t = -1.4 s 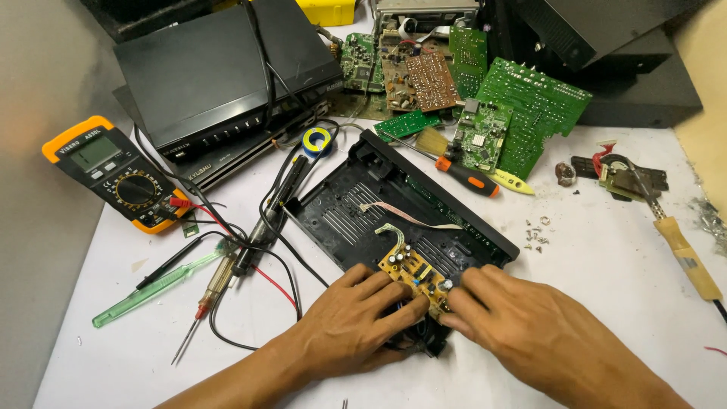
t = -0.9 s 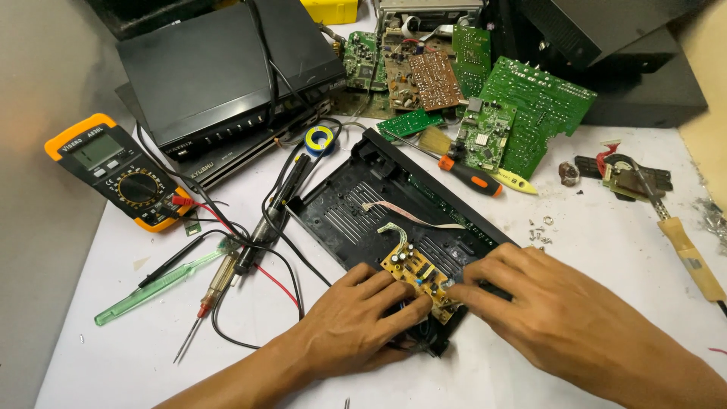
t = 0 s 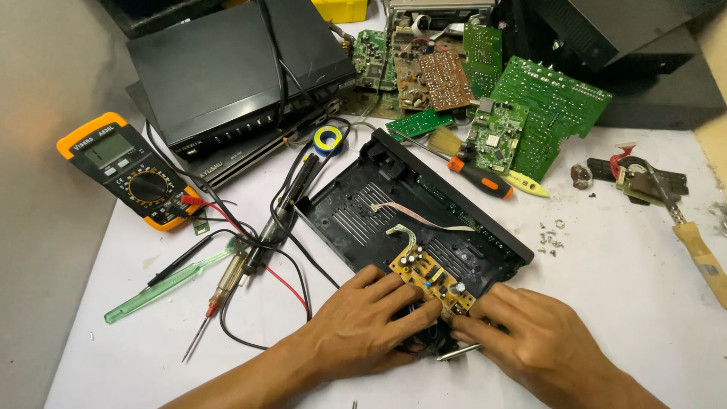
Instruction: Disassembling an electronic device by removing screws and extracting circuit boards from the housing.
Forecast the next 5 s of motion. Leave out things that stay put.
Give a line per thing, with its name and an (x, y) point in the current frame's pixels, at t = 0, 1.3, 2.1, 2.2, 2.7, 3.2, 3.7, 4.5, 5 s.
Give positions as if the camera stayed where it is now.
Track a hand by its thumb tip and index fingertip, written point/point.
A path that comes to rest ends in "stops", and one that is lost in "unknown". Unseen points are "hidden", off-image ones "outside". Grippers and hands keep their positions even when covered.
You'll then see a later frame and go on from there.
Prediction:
small black-handled screwdriver: (475, 348) (467, 353) (476, 345) (475, 344) (472, 341) (476, 341) (594, 235) (595, 281) (594, 287)
black power cord with switch and blue wires: (432, 337) (432, 337) (432, 337) (432, 337) (432, 337) (432, 337) (432, 337) (429, 322) (431, 319)
left hand: (432, 345)/(438, 307) (431, 344)/(438, 306) (433, 347)/(438, 307) (433, 344)/(438, 305) (433, 347)/(439, 307) (432, 351)/(438, 304) (436, 369)/(446, 300) (427, 350)/(416, 332) (407, 328)/(426, 324)
right hand: (458, 333)/(457, 321) (452, 326)/(456, 315) (458, 331)/(452, 318) (457, 332)/(452, 314) (459, 329)/(452, 314) (459, 332)/(453, 317) (579, 237)/(578, 230) (583, 261)/(605, 283) (530, 266)/(548, 274)

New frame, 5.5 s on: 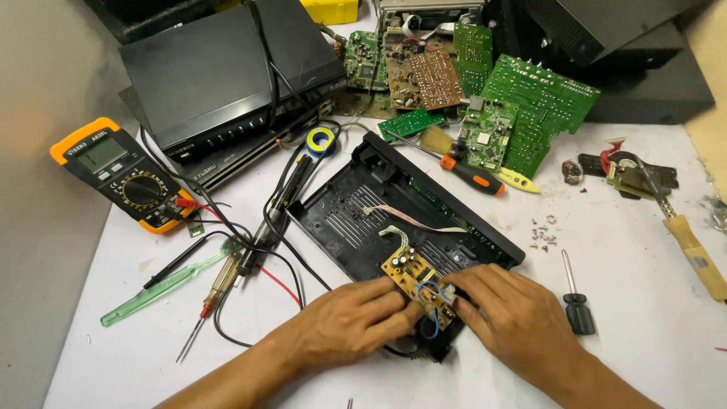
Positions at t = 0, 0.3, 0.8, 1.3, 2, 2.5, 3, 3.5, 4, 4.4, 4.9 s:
yellow power supply circuit board: (423, 282) (423, 282) (423, 282) (421, 279) (448, 260) (445, 258) (445, 258) (445, 262) (444, 265) (518, 214) (505, 145)
black power cord with switch and blue wires: (425, 311) (430, 310) (434, 315) (429, 314) (423, 314) (424, 305) (424, 302) (343, 250) (297, 323) (305, 360) (305, 360)
left hand: (410, 319)/(421, 309) (416, 337)/(430, 312) (423, 359)/(436, 347) (418, 339)/(431, 357) (422, 346)/(424, 338) (428, 353)/(405, 336) (421, 349)/(406, 333) (335, 299)/(330, 282) (256, 331)/(265, 337) (297, 255)/(281, 255) (364, 296)/(355, 286)
right hand: (453, 298)/(446, 279) (453, 299)/(446, 280) (451, 298)/(449, 283) (455, 298)/(451, 279) (462, 277)/(475, 263) (444, 336)/(432, 332) (452, 335)/(436, 322) (458, 288)/(463, 261) (460, 285)/(458, 265) (541, 232)/(549, 216) (519, 156)/(521, 145)

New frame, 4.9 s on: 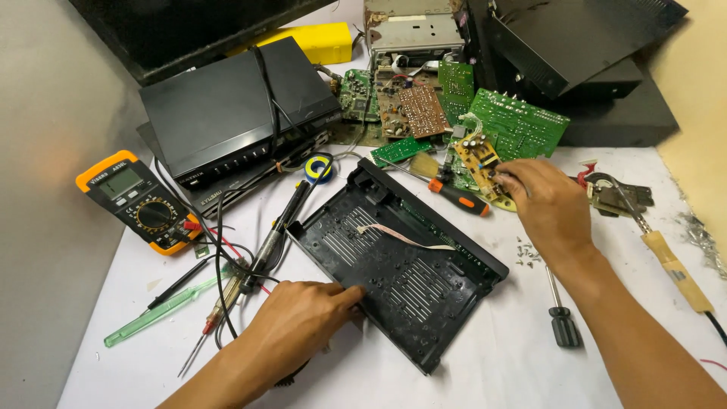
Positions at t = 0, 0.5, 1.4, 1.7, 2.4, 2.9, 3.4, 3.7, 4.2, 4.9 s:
black vented plastic chassis tray: (389, 268) (388, 268) (390, 268) (388, 268) (385, 266) (384, 266) (384, 267) (384, 266) (385, 270) (393, 284)
left hand: (358, 311)/(350, 302) (355, 307)/(338, 306) (356, 303)/(340, 308) (353, 304)/(339, 305) (334, 303)/(337, 305) (348, 299)/(337, 307) (351, 302)/(336, 307) (349, 300)/(336, 307) (343, 304)/(338, 307) (365, 319)/(337, 323)
right hand: (499, 178)/(500, 168) (484, 238)/(476, 224) (477, 256)/(470, 232) (512, 273)/(492, 244) (495, 285)/(486, 245) (490, 300)/(497, 277) (492, 297)/(505, 290) (505, 286)/(497, 281) (515, 279)/(504, 271) (494, 273)/(482, 237)

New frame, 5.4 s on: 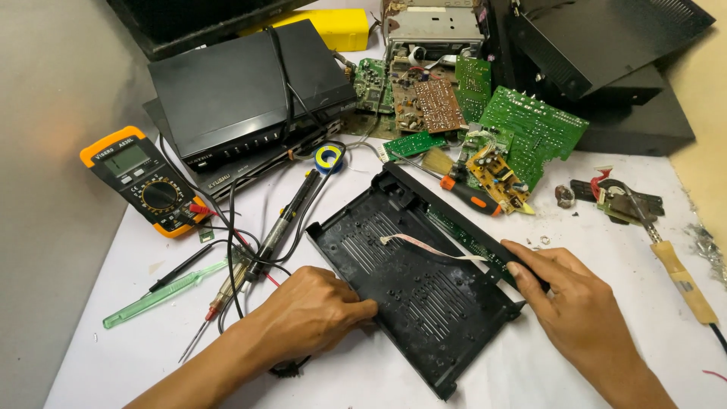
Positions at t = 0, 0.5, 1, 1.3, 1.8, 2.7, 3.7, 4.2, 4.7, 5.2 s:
black vented plastic chassis tray: (407, 282) (414, 283) (418, 268) (406, 243) (335, 163) (231, 40) (249, 68) stops
black front panel with green circuit board: (454, 223) (476, 227) (489, 234) (523, 279) (479, 251) (459, 241) (448, 250) (411, 348) (429, 300) (420, 306)
left hand: (378, 314)/(350, 319) (367, 311)/(369, 311) (359, 308)/(362, 298) (351, 283)/(349, 282) (282, 210)/(287, 226) (215, 92)/(205, 76) (321, 167)/(316, 141) (424, 314)/(447, 310) (467, 338)/(440, 269) (421, 289)/(443, 279)
right hand: (514, 275)/(505, 242) (532, 271)/(520, 247) (533, 264)/(515, 247) (550, 292)/(512, 247) (522, 271)/(500, 253) (514, 272)/(495, 249) (509, 292)/(503, 240) (494, 305)/(469, 295) (479, 322)/(475, 329) (480, 309)/(459, 318)

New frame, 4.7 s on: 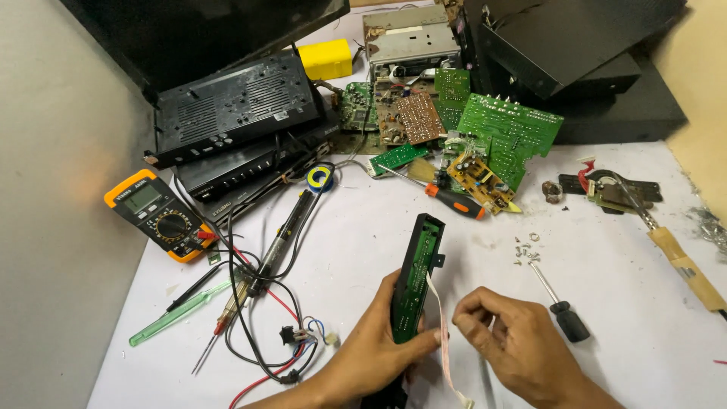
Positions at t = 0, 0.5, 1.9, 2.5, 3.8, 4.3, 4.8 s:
small black-handled screwdriver: (559, 304) (559, 304) (561, 307) (520, 283) (511, 295) (511, 293) (506, 291)
black front panel with green circuit board: (409, 301) (405, 307) (393, 300) (402, 304) (413, 323) (421, 321) (420, 321)
left hand: (443, 334)/(420, 271) (401, 292)/(426, 281) (383, 282)/(409, 262) (391, 285)/(420, 260) (410, 303)/(444, 288) (416, 313)/(440, 283) (424, 316)/(440, 275)
right hand: (457, 319)/(459, 327) (466, 308)/(449, 319) (546, 310)/(561, 289) (521, 293)/(514, 271) (510, 303)/(519, 286) (510, 299)/(516, 285) (498, 302)/(506, 289)

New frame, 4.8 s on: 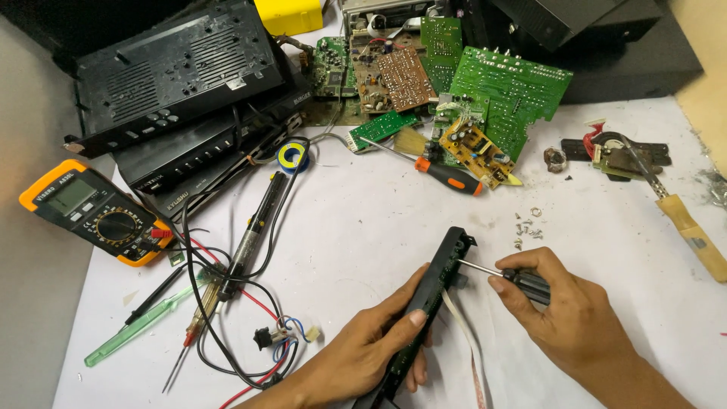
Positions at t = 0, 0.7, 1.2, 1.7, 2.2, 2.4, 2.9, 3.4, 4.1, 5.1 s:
small black-handled screwdriver: (509, 275) (500, 267) (500, 265) (464, 231) (443, 219) (448, 218) (445, 213) (459, 209) (446, 225) (446, 238)
black front panel with green circuit board: (417, 318) (416, 319) (416, 318) (383, 304) (372, 293) (374, 290) (370, 290) (373, 290) (384, 294) (382, 291)
left hand: (421, 315)/(437, 262) (422, 309)/(438, 262) (424, 305)/(440, 263) (395, 275)/(404, 233) (383, 257)/(393, 222) (383, 258)/(392, 221) (379, 258)/(391, 221) (385, 261)/(397, 224) (397, 278)/(406, 230) (395, 274)/(409, 232)
right hand: (499, 286)/(506, 269) (493, 274)/(495, 254) (488, 281)/(493, 248) (458, 242)/(459, 226) (440, 221)/(442, 217) (434, 228)/(435, 202) (428, 235)/(436, 197) (454, 220)/(456, 206) (422, 234)/(427, 219) (429, 234)/(426, 220)

